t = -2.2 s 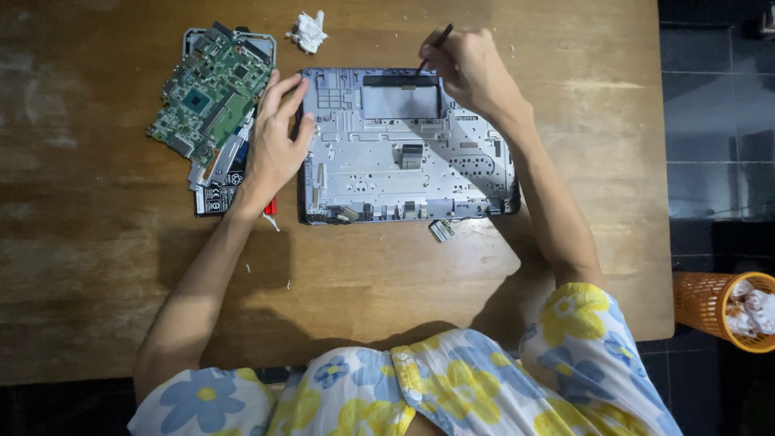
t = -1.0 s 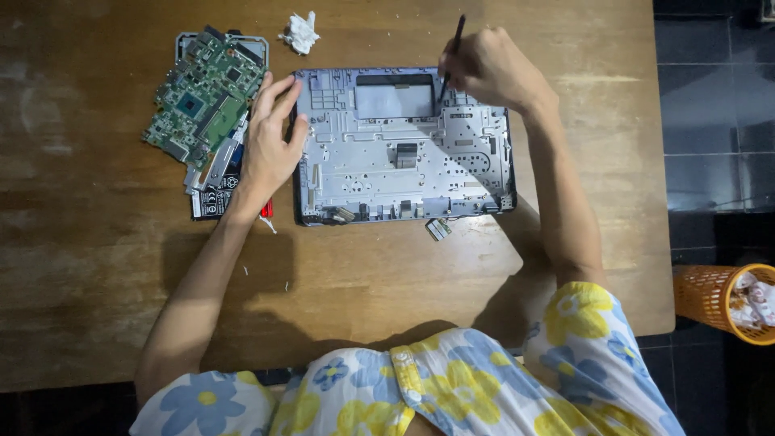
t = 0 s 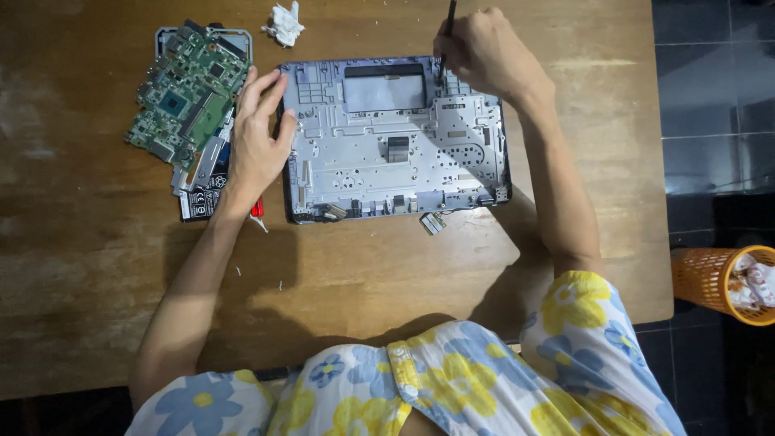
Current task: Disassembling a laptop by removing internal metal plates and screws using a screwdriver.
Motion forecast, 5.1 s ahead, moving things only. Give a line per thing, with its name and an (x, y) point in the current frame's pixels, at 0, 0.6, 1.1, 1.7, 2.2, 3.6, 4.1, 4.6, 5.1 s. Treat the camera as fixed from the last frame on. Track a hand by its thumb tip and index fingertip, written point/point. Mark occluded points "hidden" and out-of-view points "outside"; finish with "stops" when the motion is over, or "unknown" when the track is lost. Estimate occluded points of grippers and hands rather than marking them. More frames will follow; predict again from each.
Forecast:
thin black brush: (447, 40) (450, 34) (450, 35) (452, 30) (458, 25) (458, 33) (461, 30) (471, 24) (476, 15)
right hand: (445, 41)/(450, 63) (445, 38)/(455, 59) (451, 41)/(439, 49) (453, 35)/(444, 45) (457, 30)/(452, 45) (457, 38)/(447, 45) (467, 23)/(453, 41) (473, 18)/(465, 38) (475, 17)/(464, 33)

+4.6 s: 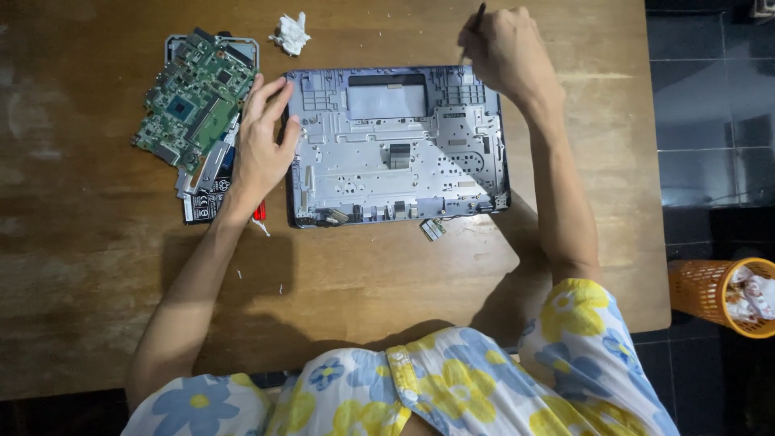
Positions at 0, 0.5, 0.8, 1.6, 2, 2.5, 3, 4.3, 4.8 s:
thin black brush: (472, 34) (477, 26) (476, 33) (463, 53) (490, 50) (498, 49) (500, 41) (502, 38) (506, 38)
right hand: (474, 29)/(466, 48) (477, 28)/(465, 43) (475, 33)/(476, 56) (466, 51)/(466, 64) (486, 53)/(478, 66) (492, 51)/(483, 63) (491, 41)/(484, 51) (492, 36)/(496, 58) (501, 35)/(501, 51)

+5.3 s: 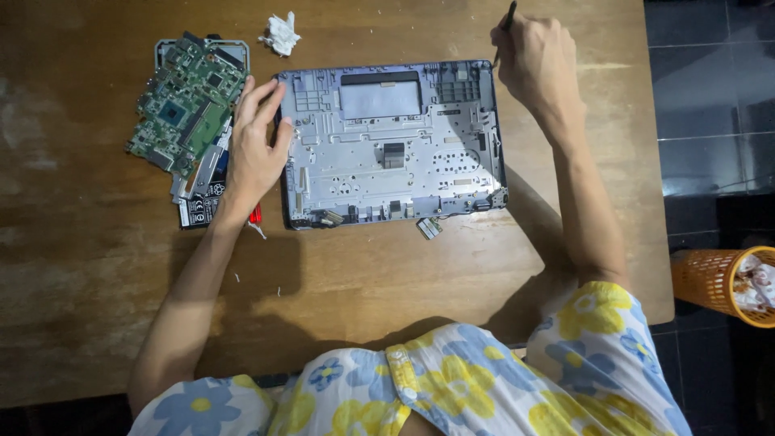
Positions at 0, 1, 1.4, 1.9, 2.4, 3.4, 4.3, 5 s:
thin black brush: (504, 35) (498, 55) (504, 55) (506, 38) (500, 45) (492, 56) (472, 61) (466, 63)
right hand: (498, 29)/(501, 46) (499, 54)/(507, 78) (499, 50)/(508, 72) (502, 38)/(493, 51) (493, 45)/(490, 64) (483, 59)/(480, 70) (468, 66)/(456, 73) (461, 69)/(448, 73)

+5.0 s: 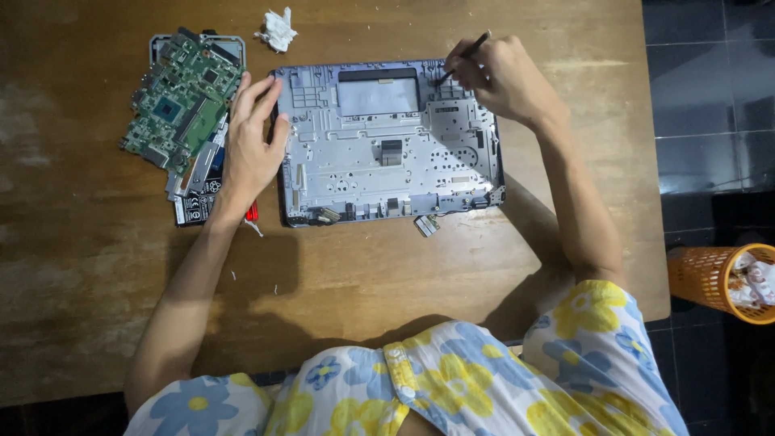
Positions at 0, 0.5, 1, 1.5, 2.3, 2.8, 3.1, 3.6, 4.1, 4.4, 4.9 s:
thin black brush: (463, 59) (462, 63) (461, 64) (459, 68) (473, 57) (482, 64) (489, 58) (484, 56) (486, 57) (488, 56) (471, 68)
right hand: (458, 65)/(445, 69) (460, 66)/(450, 76) (457, 70)/(450, 80) (458, 72)/(461, 88) (472, 61)/(477, 78) (481, 61)/(500, 84) (485, 56)/(503, 83) (482, 54)/(494, 80) (485, 56)/(496, 81) (488, 57)/(505, 79) (468, 74)/(460, 77)

